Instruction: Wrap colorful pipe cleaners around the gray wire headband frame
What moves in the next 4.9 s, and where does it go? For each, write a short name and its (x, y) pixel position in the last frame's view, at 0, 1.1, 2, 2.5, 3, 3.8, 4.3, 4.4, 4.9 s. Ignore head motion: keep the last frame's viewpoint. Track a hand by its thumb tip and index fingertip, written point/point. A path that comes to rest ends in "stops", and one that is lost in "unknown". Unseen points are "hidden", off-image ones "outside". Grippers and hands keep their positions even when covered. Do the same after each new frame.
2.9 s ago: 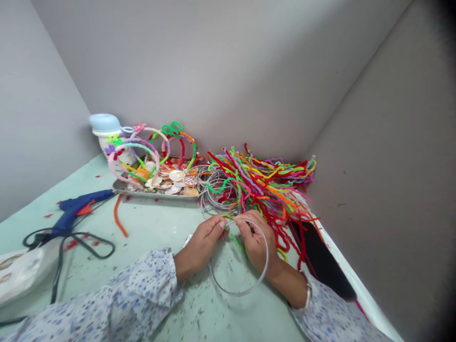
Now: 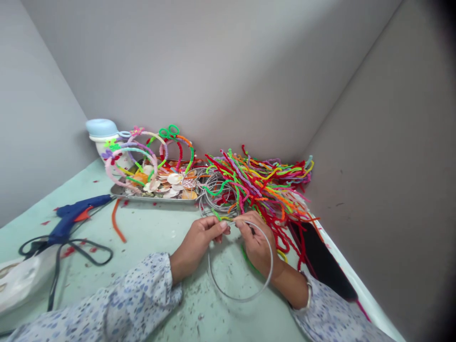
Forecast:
gray wire headband frame: (242, 261) (248, 264) (250, 268) (249, 269) (248, 269) (247, 268) (248, 262) stops
green pipe cleaner: (224, 223) (224, 224) (226, 226) (224, 236) (223, 233) (228, 229) (230, 225) (232, 226) (227, 230)
left hand: (228, 222)/(225, 236) (229, 231)/(228, 236) (231, 233)/(230, 238) (232, 234)/(229, 238) (231, 233)/(228, 238) (232, 234)/(230, 237) (231, 228)/(234, 233) (231, 228)/(233, 229) (229, 231)/(228, 227)
right hand: (240, 221)/(233, 224) (238, 225)/(231, 228) (235, 229)/(230, 234) (235, 231)/(230, 236) (235, 231)/(230, 237) (238, 233)/(233, 233) (244, 229)/(238, 228) stops

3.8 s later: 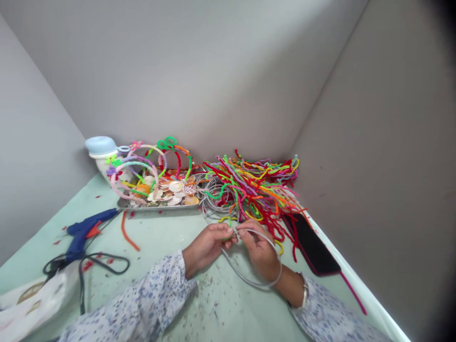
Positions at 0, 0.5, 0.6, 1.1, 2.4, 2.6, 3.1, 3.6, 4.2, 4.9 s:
left hand: (236, 232)/(234, 235) (235, 227)/(237, 231) (234, 227)/(236, 228) (232, 230)/(232, 226) (231, 229)/(233, 232) (231, 229)/(233, 232) (232, 227)/(235, 231) (231, 227)/(234, 235) stops
right hand: (241, 230)/(236, 231) (245, 226)/(240, 226) (246, 225)/(241, 225) (245, 223)/(240, 224) (244, 224)/(240, 227) stops

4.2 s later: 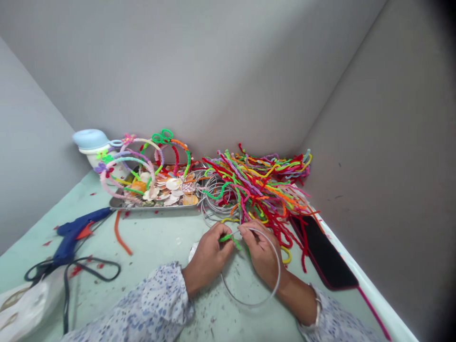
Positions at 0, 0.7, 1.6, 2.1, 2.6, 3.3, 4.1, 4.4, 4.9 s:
left hand: (232, 241)/(232, 242) (231, 236)/(232, 241) (232, 233)/(229, 240) (231, 229)/(228, 241) (229, 225)/(230, 241) (232, 234)/(232, 231) (232, 234)/(231, 231) (233, 235)/(233, 233) (232, 236)/(233, 241)

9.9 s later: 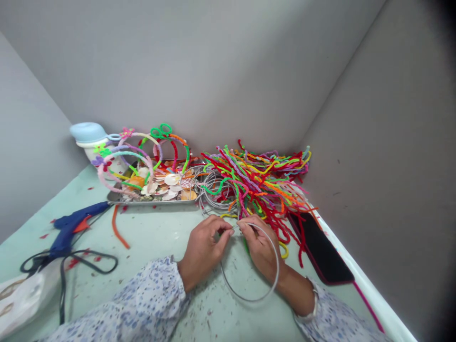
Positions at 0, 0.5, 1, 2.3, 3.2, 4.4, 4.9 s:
left hand: (231, 230)/(234, 232) (232, 229)/(234, 233) (234, 232)/(234, 237) (231, 232)/(228, 235) (233, 229)/(231, 234) (230, 223)/(228, 221) (232, 232)/(235, 232)

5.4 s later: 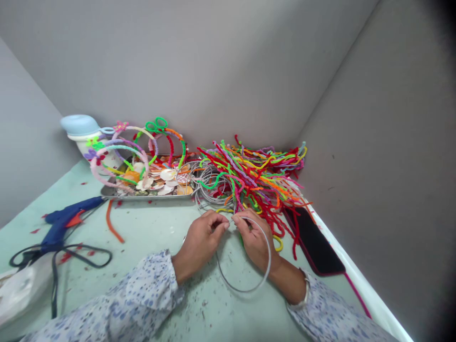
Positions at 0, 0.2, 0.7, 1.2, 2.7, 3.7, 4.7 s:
gray wire headband frame: (243, 254) (242, 255) (247, 260) (249, 248) (244, 249) (234, 244) (234, 232)
green pipe cleaner: (229, 228) (230, 228) (220, 237) (226, 226) (226, 219) stops

